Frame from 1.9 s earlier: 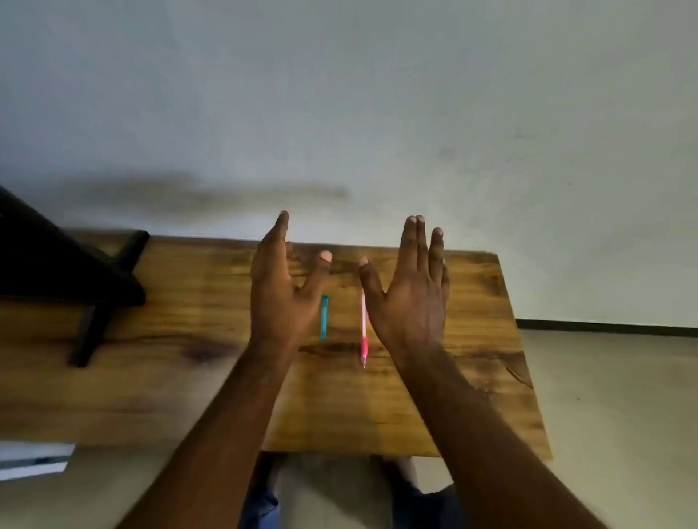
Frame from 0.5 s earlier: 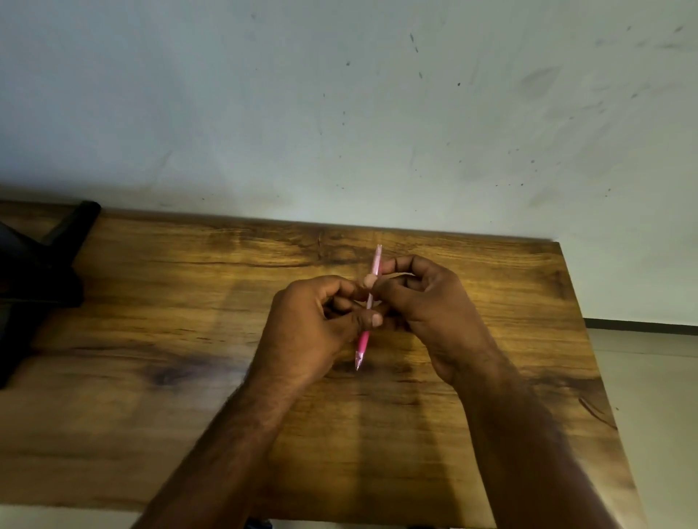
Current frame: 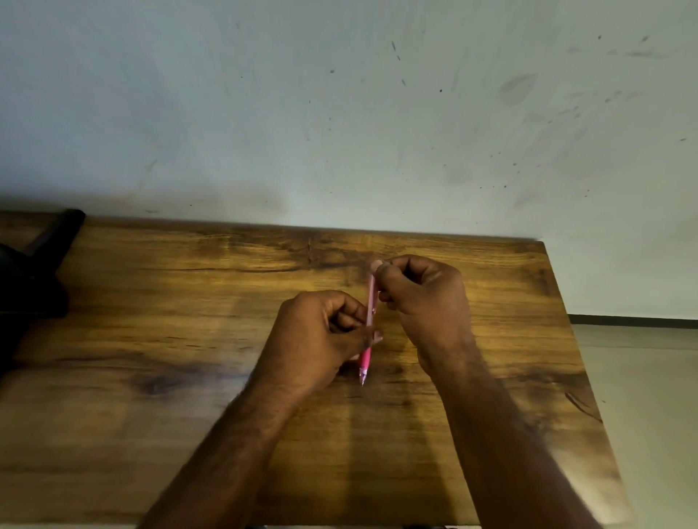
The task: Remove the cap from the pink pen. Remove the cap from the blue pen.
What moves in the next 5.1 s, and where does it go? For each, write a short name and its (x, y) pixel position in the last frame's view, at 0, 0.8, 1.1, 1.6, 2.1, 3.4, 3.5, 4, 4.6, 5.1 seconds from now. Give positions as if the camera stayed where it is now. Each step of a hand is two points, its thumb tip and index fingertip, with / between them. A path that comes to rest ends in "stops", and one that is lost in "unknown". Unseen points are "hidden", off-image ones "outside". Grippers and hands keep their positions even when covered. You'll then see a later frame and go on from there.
pink mechanical pencil: (369, 324) (352, 322) (357, 324) (370, 330) (359, 338) (355, 337) (361, 340) stops
translucent pink pencil cap: (375, 266) (366, 309) (374, 308) stops
small white pencil eraser: hidden (353, 266) (361, 268) (378, 273) hidden hidden hidden hidden hidden hidden
teal lead case: (323, 353) (323, 353) (323, 353) (323, 353) (323, 353) (323, 353) (323, 353) (322, 318) (340, 312) (337, 313)
teal lead case cap: hidden hidden hidden hidden hidden hidden hidden (329, 302) (358, 291) (345, 301)
left hand: (379, 333)/(373, 323) (362, 327)/(356, 318) (368, 331)/(362, 323) (380, 341)/(372, 331) (371, 345)/(360, 335) (349, 336)/(349, 328) (341, 320)/(329, 316) (344, 314)/(319, 319) (357, 314)/(341, 306) (356, 313)/(348, 298)
right hand: (377, 262)/(375, 278) (363, 302)/(382, 315) (395, 257)/(395, 277) (380, 268)/(383, 284) (393, 295)/(405, 309) (354, 318)/(365, 311) (356, 318)/(367, 313) (355, 313)/(369, 315) (364, 280)/(368, 280) (365, 277)/(371, 277)

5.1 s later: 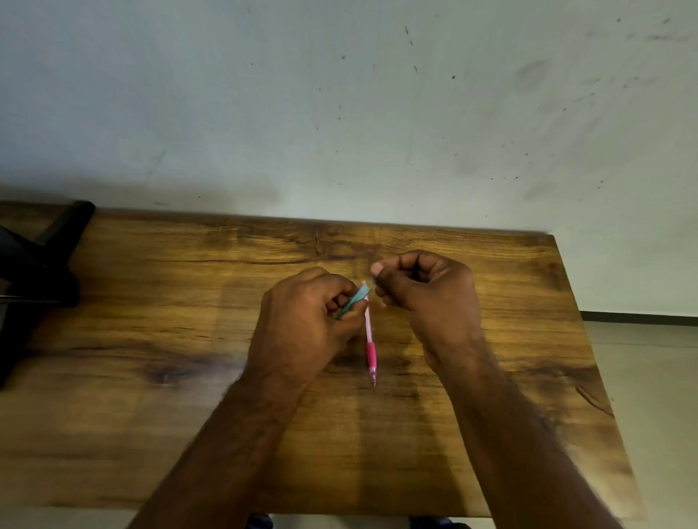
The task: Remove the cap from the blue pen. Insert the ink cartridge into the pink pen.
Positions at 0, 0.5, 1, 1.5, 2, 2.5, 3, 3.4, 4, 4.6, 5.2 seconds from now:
pink mechanical pencil: (370, 334) (370, 334) (370, 334) (370, 334) (370, 334) (370, 334) (370, 334) (370, 334) (370, 334) (370, 334) (371, 284)
teal lead case: (351, 302) (301, 285) (307, 286) (321, 264) (321, 258) (298, 261) (311, 292) (319, 290) stops
teal lead case cap: (357, 292) (344, 301) (332, 311) stops
thin pencil lead: hidden hidden hidden hidden hidden (397, 261) (379, 269) (365, 276) (350, 264) (422, 243) (419, 228)
left hand: (368, 304)/(361, 288) (318, 281)/(308, 264) (323, 288)/(317, 264) (335, 277)/(323, 232) (330, 270)/(320, 224) (308, 260)/(291, 226) (321, 288)/(311, 275) (352, 281)/(340, 257) (345, 266)/(340, 262) (398, 305)/(359, 314) (389, 288)/(369, 288)
right hand: (378, 268)/(383, 267) (335, 306)/(319, 292) (353, 270)/(349, 261) (346, 284)/(341, 269) (346, 285)/(342, 266) (385, 270)/(389, 252) (403, 263)/(406, 241) (383, 271)/(377, 242) (358, 272)/(353, 265) (427, 240)/(426, 245) (432, 227)/(421, 233)

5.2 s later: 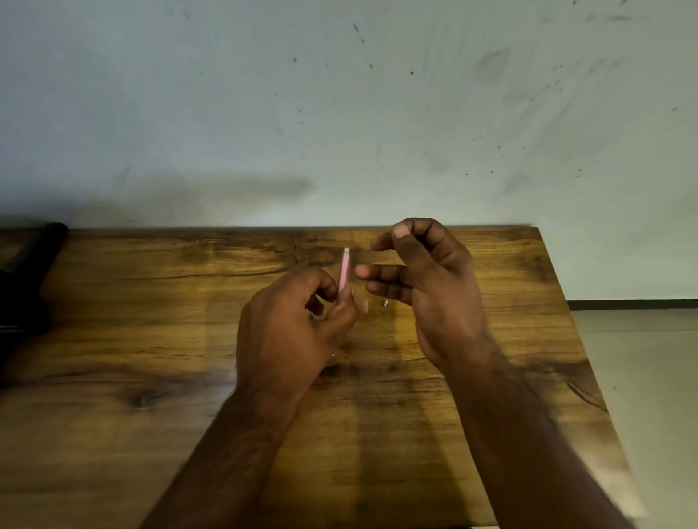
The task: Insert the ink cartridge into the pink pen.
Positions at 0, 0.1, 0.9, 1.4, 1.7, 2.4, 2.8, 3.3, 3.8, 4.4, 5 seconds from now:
pink mechanical pencil: (341, 292) (338, 288) (328, 282) (326, 281) (318, 277) (314, 282) stops
translucent pink pencil cap: (365, 305) (365, 305) (365, 305) (365, 305) (365, 305) (365, 305) (365, 305) (365, 305) (365, 305) (368, 286) (370, 265)
small white pencil eraser: (385, 303) (385, 303) (385, 303) (385, 303) (385, 303) (383, 275) (365, 266) (365, 268) (361, 270) stops
thin pencil lead: (388, 231) (383, 228) (369, 239) hidden hidden hidden hidden hidden hidden hidden hidden
left hand: (360, 295)/(342, 296) (350, 289)/(337, 287) (337, 284)/(327, 269) (334, 282)/(326, 266) (328, 278)/(319, 257) (326, 282)/(322, 264) (324, 281)/(320, 262) (323, 282)/(319, 262) (325, 285)/(319, 268) stops
right hand: (401, 229)/(391, 236) (397, 226)/(383, 232) (384, 228)/(378, 232) (388, 242)/(378, 234) (399, 287)/(392, 280) (389, 274)/(385, 282) (372, 264)/(368, 264) (373, 268)/(371, 268) (374, 273)/(371, 270) (369, 301)/(363, 290) (382, 267)/(376, 260)

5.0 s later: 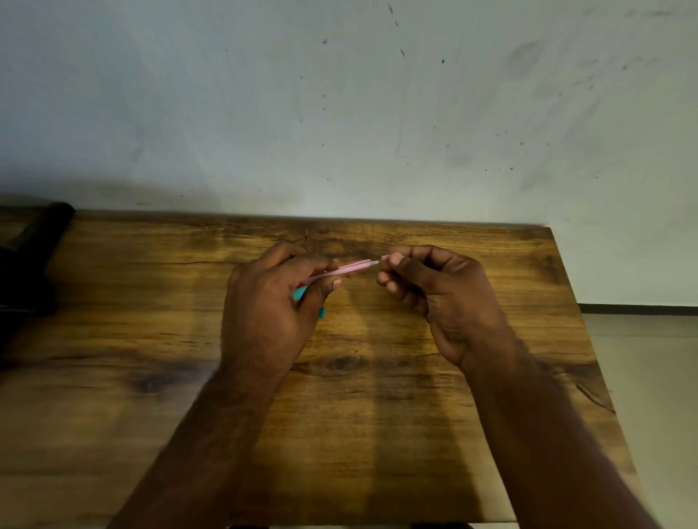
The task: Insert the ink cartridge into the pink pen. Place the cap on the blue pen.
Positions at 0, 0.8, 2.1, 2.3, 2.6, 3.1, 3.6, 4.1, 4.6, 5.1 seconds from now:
pink mechanical pencil: (328, 274) (329, 275) (349, 282) (358, 285) (359, 296) (368, 304) (376, 315) (373, 319) stops
translucent pink pencil cap: (385, 259) (381, 263) (376, 251) (371, 243) (369, 239) (362, 246) (369, 262) (365, 268) (364, 268) hidden
teal lead case cap: (321, 313) (321, 313) (321, 313) (321, 313) (321, 313) (321, 313) (321, 313) (321, 313) (319, 313) (361, 267)
left hand: (337, 277)/(331, 260) (339, 279)/(335, 262) (360, 281)/(355, 271) (366, 283)/(363, 279) (363, 278)/(369, 280) (363, 287)/(371, 291) (316, 268)/(312, 263) (303, 279)/(297, 265) (299, 275)/(298, 264) (326, 290)/(318, 276)
right hand: (396, 261)/(390, 254) (390, 266)/(386, 258) (363, 271)/(371, 251) (364, 271)/(369, 258) (372, 271)/(366, 263) (366, 273)/(363, 270) (363, 286)/(373, 282) (355, 290)/(369, 281) (313, 305)/(321, 291) (366, 271)/(372, 262)

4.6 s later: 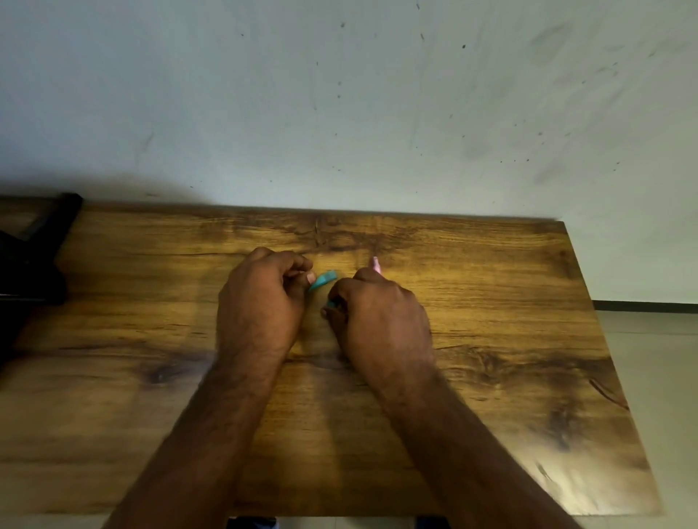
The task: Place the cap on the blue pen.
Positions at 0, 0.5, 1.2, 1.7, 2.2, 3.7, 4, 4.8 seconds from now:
pink mechanical pencil: (377, 268) (377, 268) (377, 268) (377, 268) (383, 310) (443, 255) (438, 257) (431, 260)
translucent pink pencil cap: (375, 261) hidden hidden hidden (375, 261) (496, 226) (490, 227) (484, 234)
teal lead case: (318, 282) (323, 283) (339, 277) (342, 278) (330, 292) hidden (333, 311) hidden
teal lead case cap: (329, 305) (372, 260) (367, 260) (349, 262) (330, 274) hidden hidden hidden
left hand: (309, 267)/(308, 256) (336, 283)/(328, 268) (349, 281)/(343, 260) (351, 280)/(338, 247) (343, 283)/(316, 251) (346, 253)/(350, 241) (335, 247)/(345, 237) (344, 250)/(352, 245)
right hand: (324, 297)/(331, 283) (377, 263)/(383, 255) (373, 263)/(376, 257) (369, 270)/(365, 249) (369, 286)/(376, 256) (494, 218)/(474, 243) (493, 218)/(468, 241) (485, 222)/(464, 245)

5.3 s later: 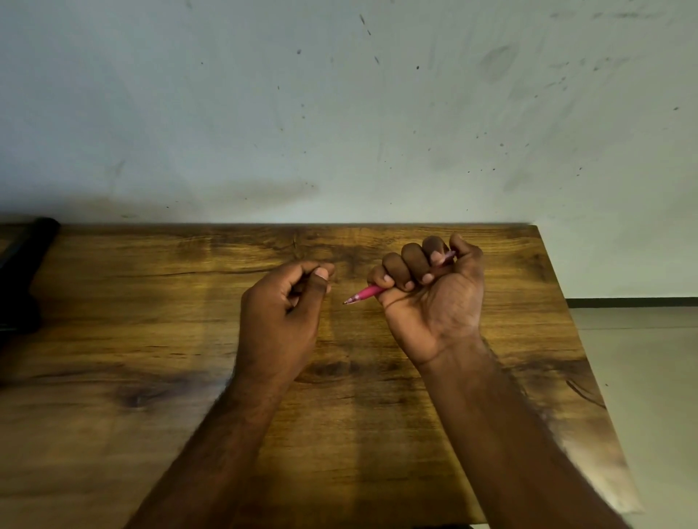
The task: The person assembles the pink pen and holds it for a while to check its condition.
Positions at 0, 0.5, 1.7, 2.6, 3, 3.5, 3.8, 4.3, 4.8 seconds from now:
left hand: (322, 267)/(330, 260) (324, 267)/(330, 260) (323, 269)/(331, 264) (322, 271)/(329, 260) (326, 290)/(327, 254) (327, 289)/(331, 258) (325, 289)/(331, 260) (315, 281)/(325, 259) (314, 279)/(323, 260)
right hand: (449, 232)/(434, 264) (456, 230)/(434, 265) (454, 229)/(436, 273) (467, 230)/(443, 265) (463, 232)/(445, 263) (456, 231)/(439, 262) (453, 235)/(437, 265) stops

